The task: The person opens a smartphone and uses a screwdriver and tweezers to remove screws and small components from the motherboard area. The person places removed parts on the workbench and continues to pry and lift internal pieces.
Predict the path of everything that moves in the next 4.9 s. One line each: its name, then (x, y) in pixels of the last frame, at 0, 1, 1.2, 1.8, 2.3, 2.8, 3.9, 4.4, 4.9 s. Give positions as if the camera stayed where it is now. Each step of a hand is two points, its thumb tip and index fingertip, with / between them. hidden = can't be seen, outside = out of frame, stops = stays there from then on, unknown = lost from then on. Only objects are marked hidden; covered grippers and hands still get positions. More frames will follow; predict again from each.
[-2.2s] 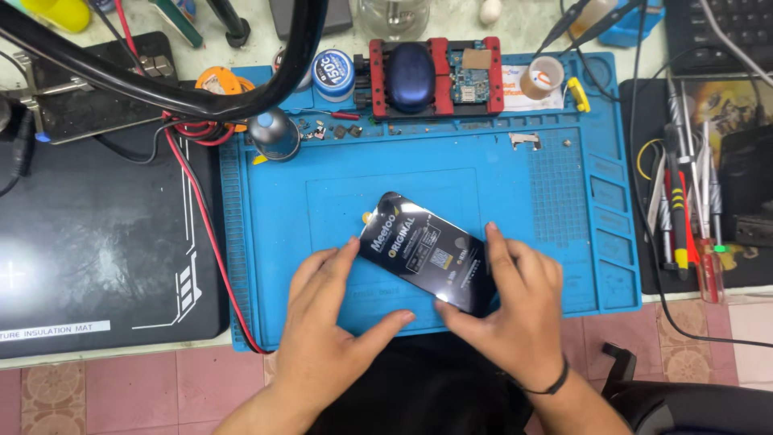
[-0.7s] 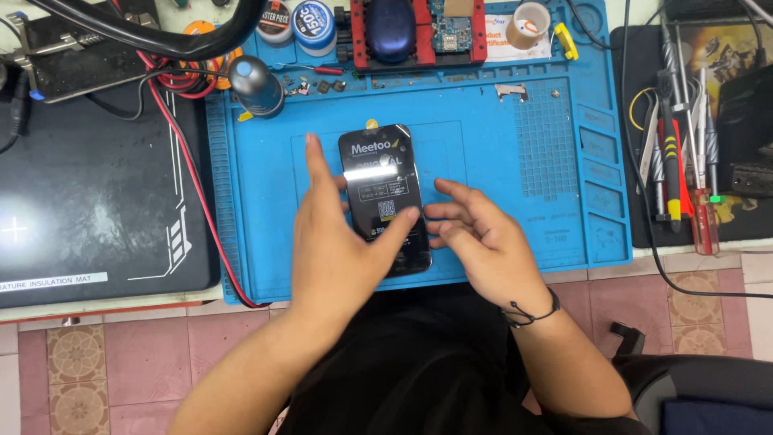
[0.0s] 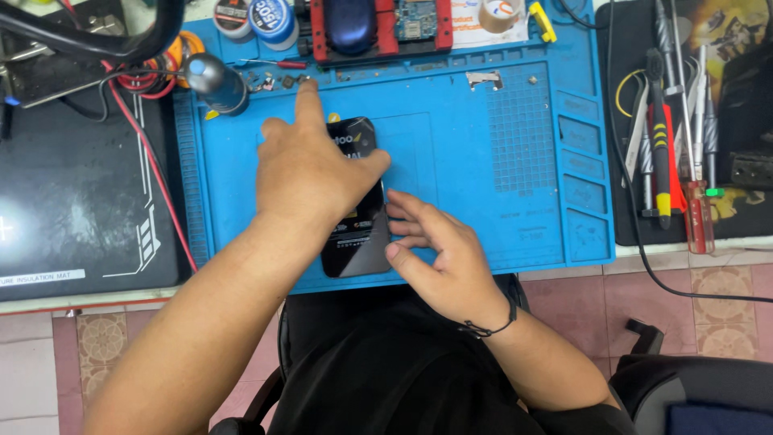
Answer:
black smartphone: (354, 199) (345, 196) (344, 197) (346, 196) (330, 209) (332, 206) stops
precision screwdriver with green cap: (711, 139) (711, 139) (711, 139) (711, 139) (711, 139) (711, 139) (770, 148) (605, 172) (473, 198)
left hand: (381, 162)/(298, 78) (308, 160)/(292, 114) (302, 161)/(289, 118) (301, 162)/(294, 108) (268, 172)/(259, 101) (262, 173)/(247, 109) (286, 159)/(286, 123) (286, 160)/(287, 133) (292, 163)/(291, 126)
right hand: (391, 248)/(393, 191) (323, 320)/(336, 276) (316, 312)/(330, 268) (322, 289)/(322, 254) (432, 290)/(452, 248) outside outside (633, 204)/(644, 204) (492, 220)/(506, 206)

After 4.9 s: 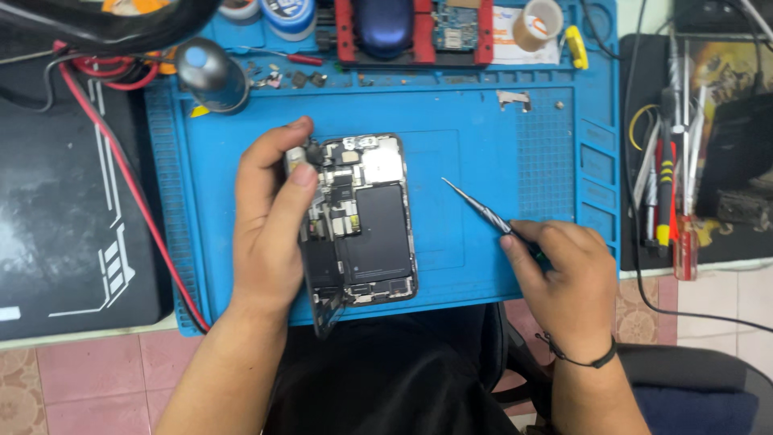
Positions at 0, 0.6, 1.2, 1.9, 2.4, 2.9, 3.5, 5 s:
left hand: (306, 176)/(301, 130) (313, 167)/(297, 103) (306, 166)/(297, 110) (302, 153)/(299, 99) (301, 148)/(298, 94) (300, 148)/(298, 92) (301, 148)/(297, 93) (283, 147)/(285, 95)
right hand: (504, 238)/(519, 225) (308, 341)/(335, 284) (320, 315)/(332, 278) (352, 282)/(353, 205) (354, 283)/(354, 206) (354, 270)/(348, 203) (357, 268)/(351, 212) (519, 97)/(526, 83)

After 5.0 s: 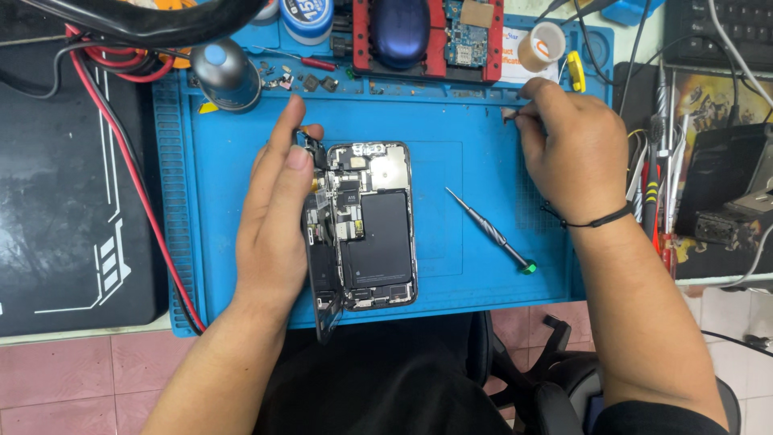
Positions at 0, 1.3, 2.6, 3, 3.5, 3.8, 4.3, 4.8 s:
black smartphone: (362, 227) (364, 228) (354, 229) (353, 228) (351, 228) (351, 227) (348, 225) (347, 221)
larger metal cover plate with dark face: (515, 112) (516, 117) (361, 178) (354, 178) (349, 180) (349, 180) (347, 178) (353, 175)
left hand: (298, 155)/(299, 102) (297, 155)/(301, 105) (311, 157)/(308, 101) stops
right hand: (522, 117)/(530, 104) (528, 127)/(529, 108) (381, 178)/(373, 166) (367, 176)/(365, 165) (362, 189)/(359, 176) (356, 185)/(360, 174) (352, 174)/(363, 171) (360, 183)/(367, 168)

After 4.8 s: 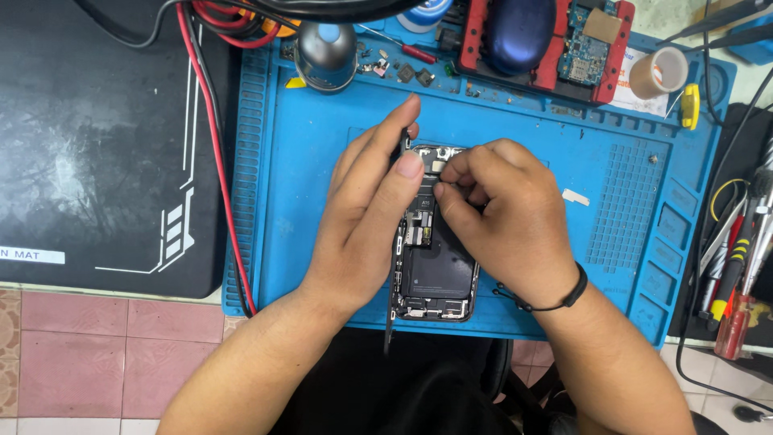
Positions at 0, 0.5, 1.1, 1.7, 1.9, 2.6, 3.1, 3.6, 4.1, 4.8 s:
right hand: (436, 191)/(449, 177) (436, 182)/(450, 177) (432, 185)/(448, 178) (453, 199)/(451, 172) (454, 201)/(445, 182) (446, 201)/(438, 186) (450, 200)/(432, 181) (452, 205)/(427, 192) (448, 206)/(432, 196) (447, 194)/(434, 162)

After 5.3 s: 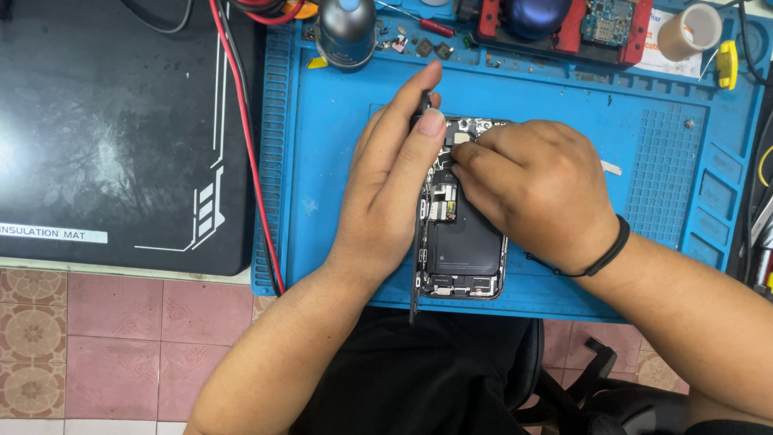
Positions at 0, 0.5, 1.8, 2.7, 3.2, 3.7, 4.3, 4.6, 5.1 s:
left hand: (431, 126)/(433, 76) (430, 127)/(435, 79) (433, 125)/(436, 81) (447, 128)/(448, 80) (438, 125)/(442, 77) stops
right hand: (461, 170)/(464, 158) (478, 175)/(469, 142) (475, 178)/(484, 148) (465, 208)/(452, 158) (466, 201)/(446, 154) (468, 201)/(448, 154) (469, 194)/(451, 155) (462, 198)/(451, 151) (465, 200)/(451, 152)

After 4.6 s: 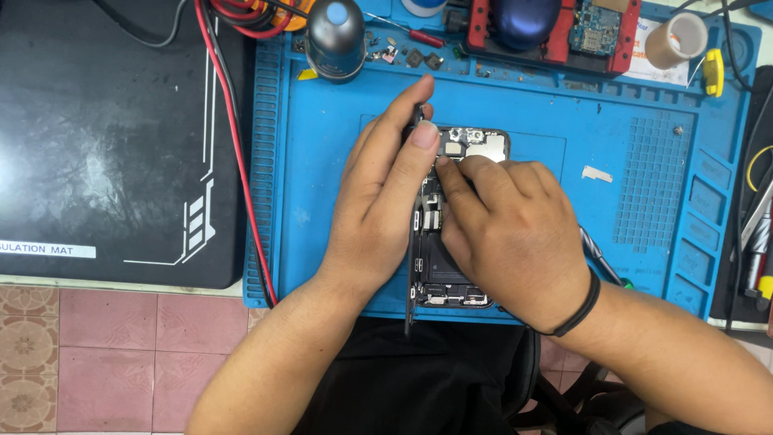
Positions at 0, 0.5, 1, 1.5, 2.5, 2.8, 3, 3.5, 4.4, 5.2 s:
precision screwdriver with green cap: (589, 245) (589, 245) (589, 245) (589, 245) (589, 245) (589, 245) (599, 247) (667, 210) (675, 165) (575, 166)
left hand: (424, 134)/(429, 83) (421, 136)/(427, 85) (414, 137)/(418, 86) (419, 136)/(426, 85) (420, 147)/(417, 84) (406, 142)/(408, 105) (412, 148)/(407, 115) (412, 153)/(413, 130) (434, 160)/(430, 135) (463, 171)/(465, 136)
right hand: (451, 207)/(439, 161) (454, 209)/(439, 161) (448, 210)/(438, 168) (434, 212)/(440, 169) (624, 205)/(632, 175) (623, 268)/(634, 245) (579, 284)/(608, 251) (650, 230)/(663, 218) (662, 193)/(679, 167) (580, 195)/(594, 169)

